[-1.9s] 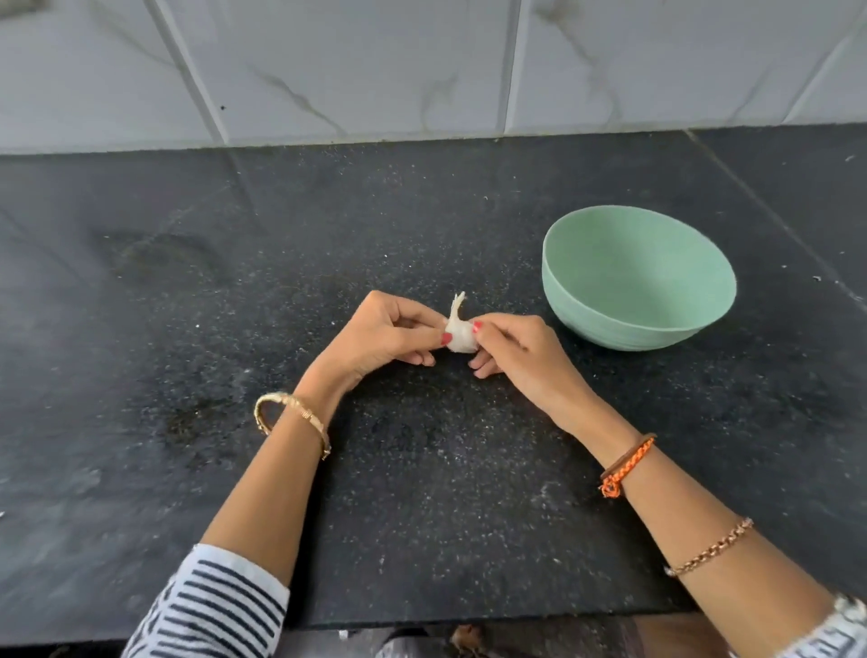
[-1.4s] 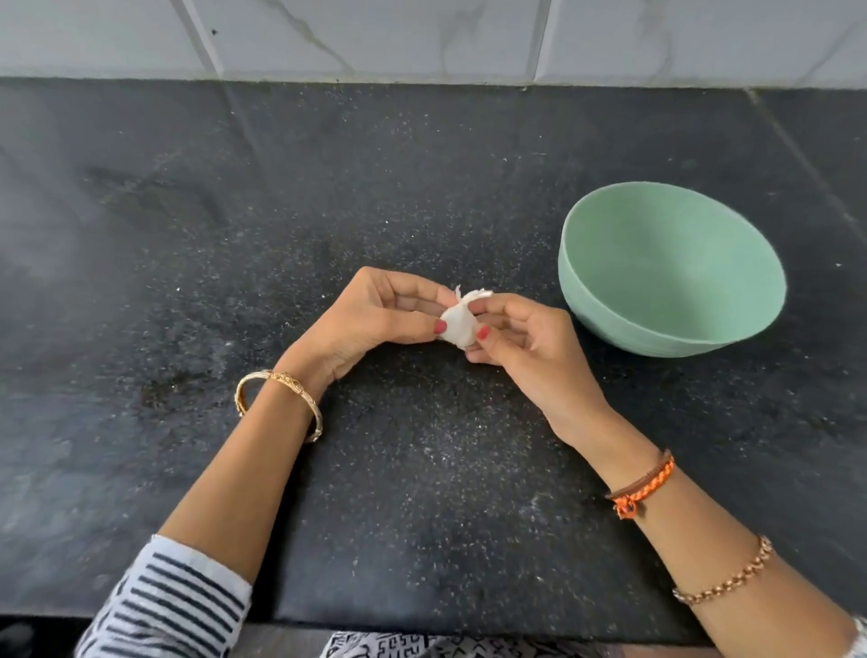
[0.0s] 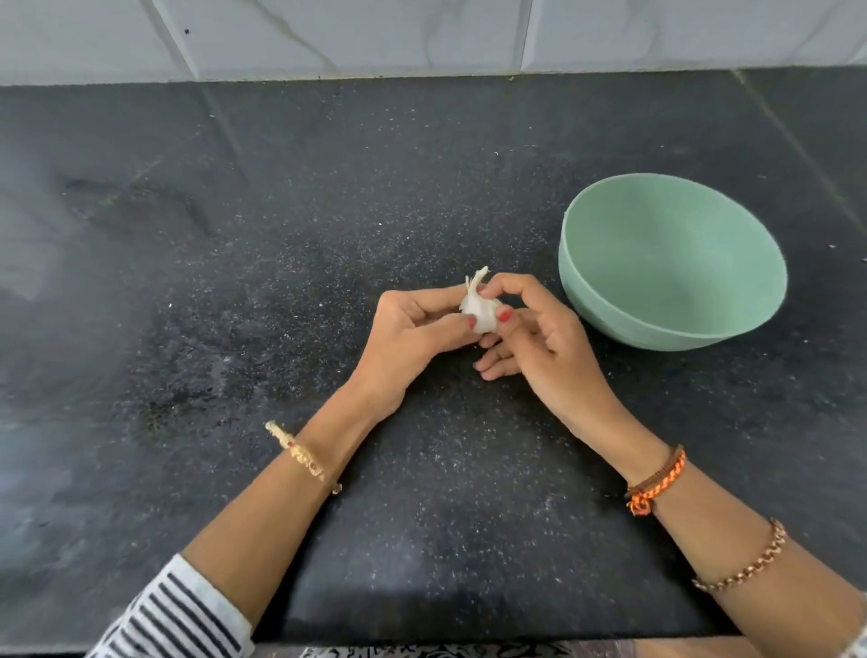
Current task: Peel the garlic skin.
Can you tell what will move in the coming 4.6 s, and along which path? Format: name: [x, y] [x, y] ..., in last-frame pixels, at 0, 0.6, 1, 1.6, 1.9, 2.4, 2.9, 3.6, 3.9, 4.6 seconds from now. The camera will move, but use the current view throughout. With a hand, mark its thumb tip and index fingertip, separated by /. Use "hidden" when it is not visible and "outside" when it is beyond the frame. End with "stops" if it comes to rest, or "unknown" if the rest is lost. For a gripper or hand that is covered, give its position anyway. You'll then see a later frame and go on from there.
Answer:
white garlic bulb: [481, 311] [491, 321] [487, 326] [497, 318] [488, 314] [480, 318] [468, 326] [483, 326] [482, 328] [473, 327]
left hand: [491, 327]/[500, 296] [484, 332]/[493, 284] [496, 335]/[506, 335] [487, 314]/[517, 329] [477, 299]/[506, 295] [457, 305]/[493, 327] [430, 307]/[464, 319] [459, 300]/[470, 313] [446, 301]/[464, 307] [493, 329]/[484, 343]
right hand: [486, 304]/[474, 294] [494, 309]/[480, 303] [479, 323]/[474, 321] [490, 312]/[480, 302] [477, 317]/[474, 299] [468, 328]/[459, 298] [468, 340]/[454, 304] [485, 316]/[470, 316] [487, 321]/[476, 309] [485, 319]/[484, 291]

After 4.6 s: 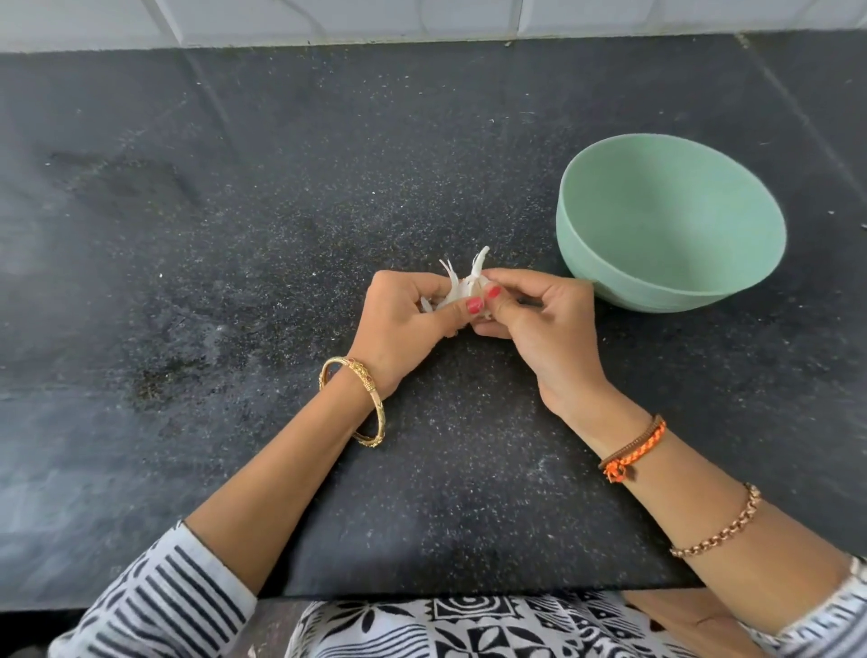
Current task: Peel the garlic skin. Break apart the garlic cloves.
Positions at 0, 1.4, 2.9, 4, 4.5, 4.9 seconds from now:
white garlic bulb: [467, 292] [469, 282] [457, 274] [452, 287] [452, 289] [459, 289]
left hand: [487, 294]/[479, 309] [446, 279]/[459, 270] [454, 281]/[459, 252] [460, 307]/[455, 267] [460, 314]/[461, 264] [471, 311]/[463, 272]
right hand: [480, 286]/[478, 255] [478, 265]/[467, 261] [461, 285]/[455, 252] [470, 282]/[463, 267] [467, 303]/[440, 278] [465, 294]/[445, 281]

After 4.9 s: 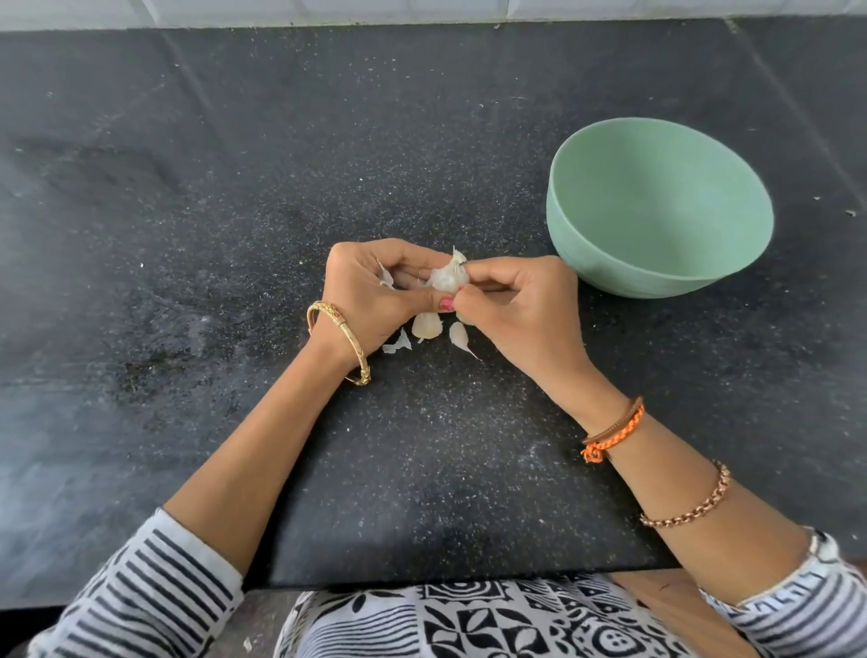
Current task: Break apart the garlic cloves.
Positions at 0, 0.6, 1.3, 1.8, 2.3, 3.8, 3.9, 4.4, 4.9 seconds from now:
white garlic bulb: [448, 277] [441, 277] [445, 278] [440, 270] [454, 277] [456, 271] [467, 262] [432, 259] [461, 279]
left hand: [461, 298]/[453, 259] [452, 299]/[449, 244] [461, 303]/[456, 270] [451, 293]/[449, 260] [455, 296]/[460, 278] [461, 266]/[463, 271] [467, 265]/[469, 274] [427, 239]/[440, 255] [461, 271]/[471, 267]
right hand: [455, 281]/[435, 269] [445, 279]/[433, 259] [475, 265]/[457, 259] [458, 272]/[437, 256] [456, 274]/[438, 282] [461, 279]/[474, 305] [471, 266]/[475, 290] [457, 272]/[447, 240] [461, 255]/[457, 243]

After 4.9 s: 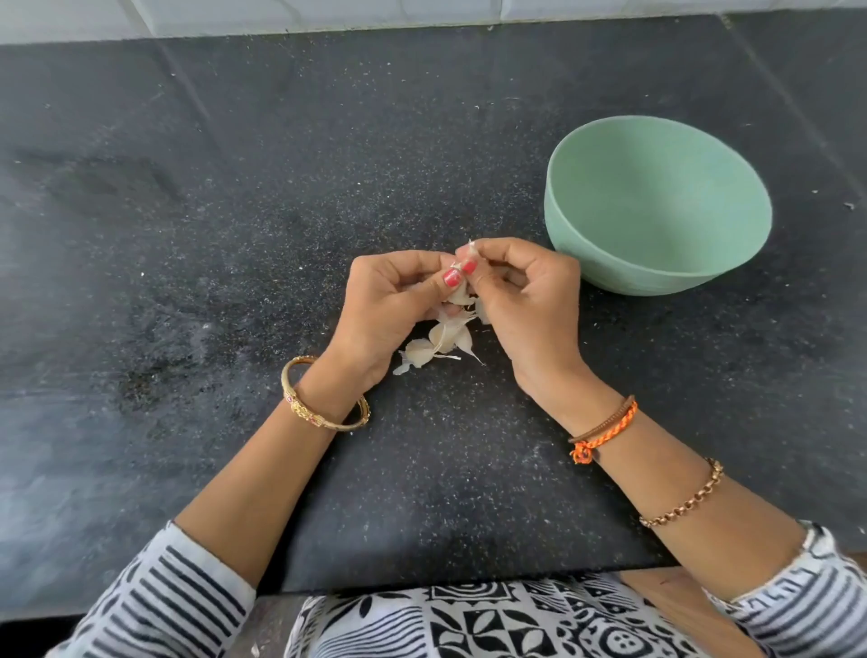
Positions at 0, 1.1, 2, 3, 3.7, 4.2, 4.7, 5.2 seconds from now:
white garlic bulb: [461, 281] [440, 255] [441, 261] [446, 259] hidden hidden hidden hidden
small garlic clove: [443, 336] [443, 336] [443, 336] [443, 336] [443, 336] [443, 336] [467, 278] [453, 266]
left hand: [461, 273]/[471, 269] [432, 260]/[444, 240] [436, 250]/[436, 244] [444, 251]/[455, 255] [409, 241]/[419, 241] [396, 281]/[432, 250] [383, 245]/[406, 220] [463, 269]/[454, 254]
right hand: [460, 257]/[456, 245] [446, 265]/[446, 249] [451, 257]/[451, 280] [459, 246]/[457, 280] [450, 248]/[459, 288] [449, 291]/[438, 291] [451, 273]/[435, 262] [454, 266]/[455, 252]

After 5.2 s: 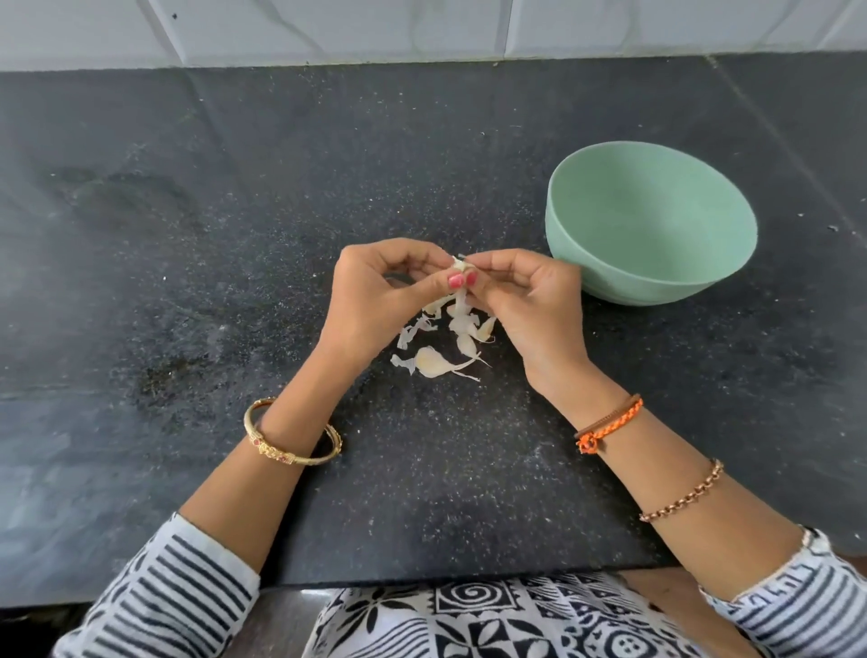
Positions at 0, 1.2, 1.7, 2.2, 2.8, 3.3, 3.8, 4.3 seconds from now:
plump garlic clove: [431, 362] [431, 362] [431, 362] [431, 362] [434, 360] [457, 278] [463, 272] [461, 280]
small garlic clove: [461, 267] [446, 266] [453, 265] [421, 262] hidden hidden hidden hidden
left hand: [470, 274]/[461, 260] [443, 258]/[446, 249] [455, 263]/[458, 241] [420, 261]/[440, 254] [380, 275]/[431, 258] [424, 258]/[443, 253] [454, 272]/[460, 260] [468, 302]/[465, 279]
right hand: [460, 274]/[461, 260] [450, 283]/[443, 273] [453, 281]/[447, 290] [462, 284]/[461, 292] [420, 372]/[413, 344] [440, 290]/[451, 275] [458, 280]/[457, 256] [458, 284]/[459, 268]

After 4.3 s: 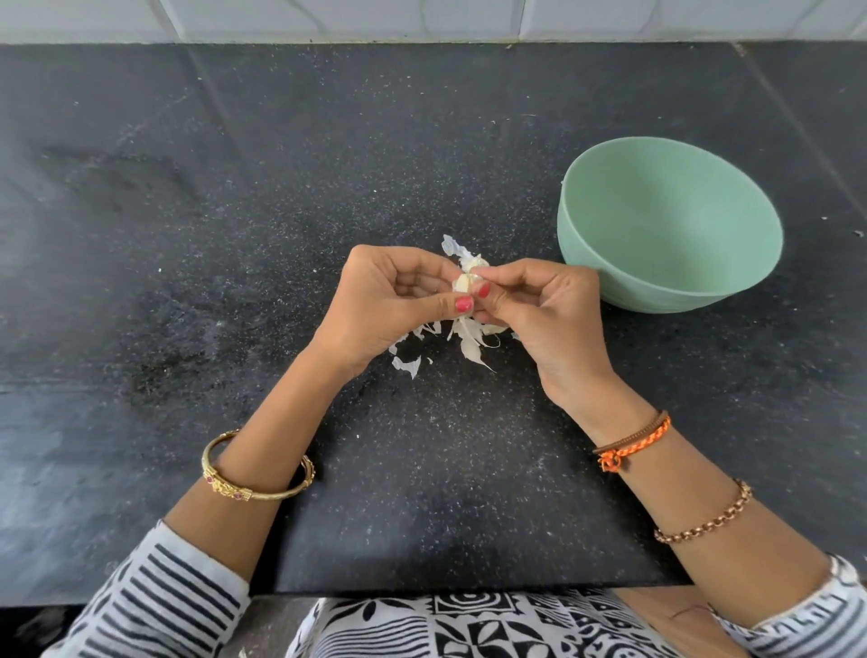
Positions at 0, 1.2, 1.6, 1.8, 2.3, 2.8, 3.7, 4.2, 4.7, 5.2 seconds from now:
plump garlic clove: [467, 284] [439, 266] [462, 285] [467, 280] [451, 263] [457, 277] [485, 270] [462, 281] [473, 266] [465, 282]
left hand: [474, 308]/[472, 283] [436, 243]/[453, 237] [458, 275]/[459, 261] [463, 274]/[464, 255] [430, 244]/[428, 291] [437, 243]/[426, 305] [422, 248]/[435, 220] [429, 251]/[443, 233] [461, 265]/[471, 270] [454, 289]/[451, 301]
right hand: [464, 287]/[466, 271] [463, 297]/[461, 268] [464, 279]/[469, 270] [470, 277]/[475, 271] [479, 278]/[479, 272] [460, 277]/[457, 256] [478, 274]/[472, 254] [447, 298]/[455, 268] [472, 276]/[476, 256] [471, 288]/[468, 254]

